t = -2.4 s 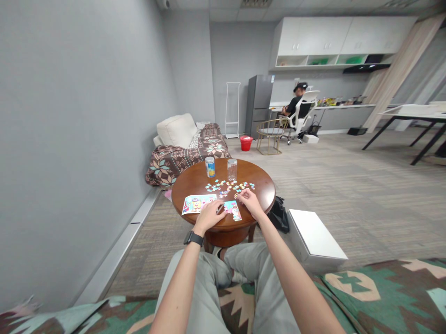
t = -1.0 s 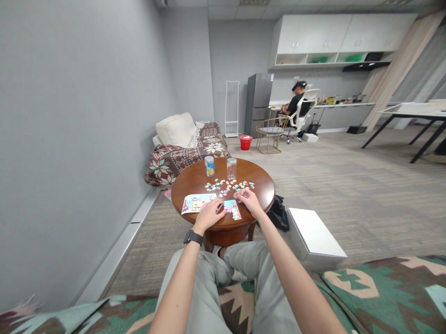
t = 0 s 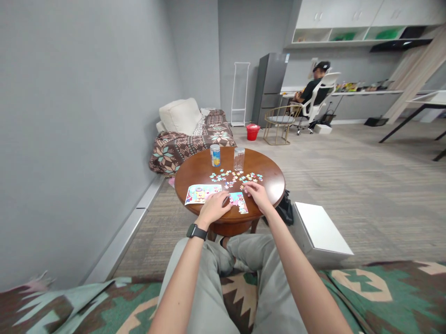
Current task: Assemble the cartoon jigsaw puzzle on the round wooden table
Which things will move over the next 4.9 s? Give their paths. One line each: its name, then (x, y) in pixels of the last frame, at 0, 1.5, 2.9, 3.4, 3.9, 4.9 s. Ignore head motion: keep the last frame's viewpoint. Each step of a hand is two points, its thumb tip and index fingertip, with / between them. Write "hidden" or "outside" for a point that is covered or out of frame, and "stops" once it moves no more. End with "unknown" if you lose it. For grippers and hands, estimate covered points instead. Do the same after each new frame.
left hand: (232, 204)/(232, 197) (227, 202)/(233, 200) (233, 190)/(233, 192) stops

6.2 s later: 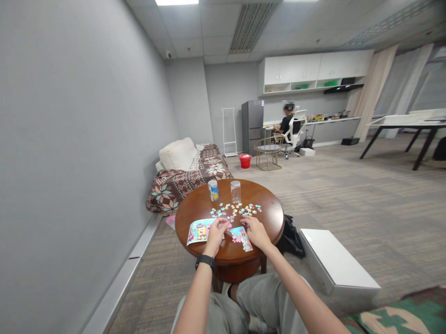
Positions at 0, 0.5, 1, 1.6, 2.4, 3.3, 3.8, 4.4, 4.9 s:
right hand: (251, 228)/(240, 223) (250, 226)/(241, 223) (250, 227)/(243, 225) (250, 227)/(244, 226) (250, 226)/(244, 226) (250, 227)/(244, 226) (254, 226)/(246, 224) (253, 226)/(248, 224) (250, 218)/(248, 226)

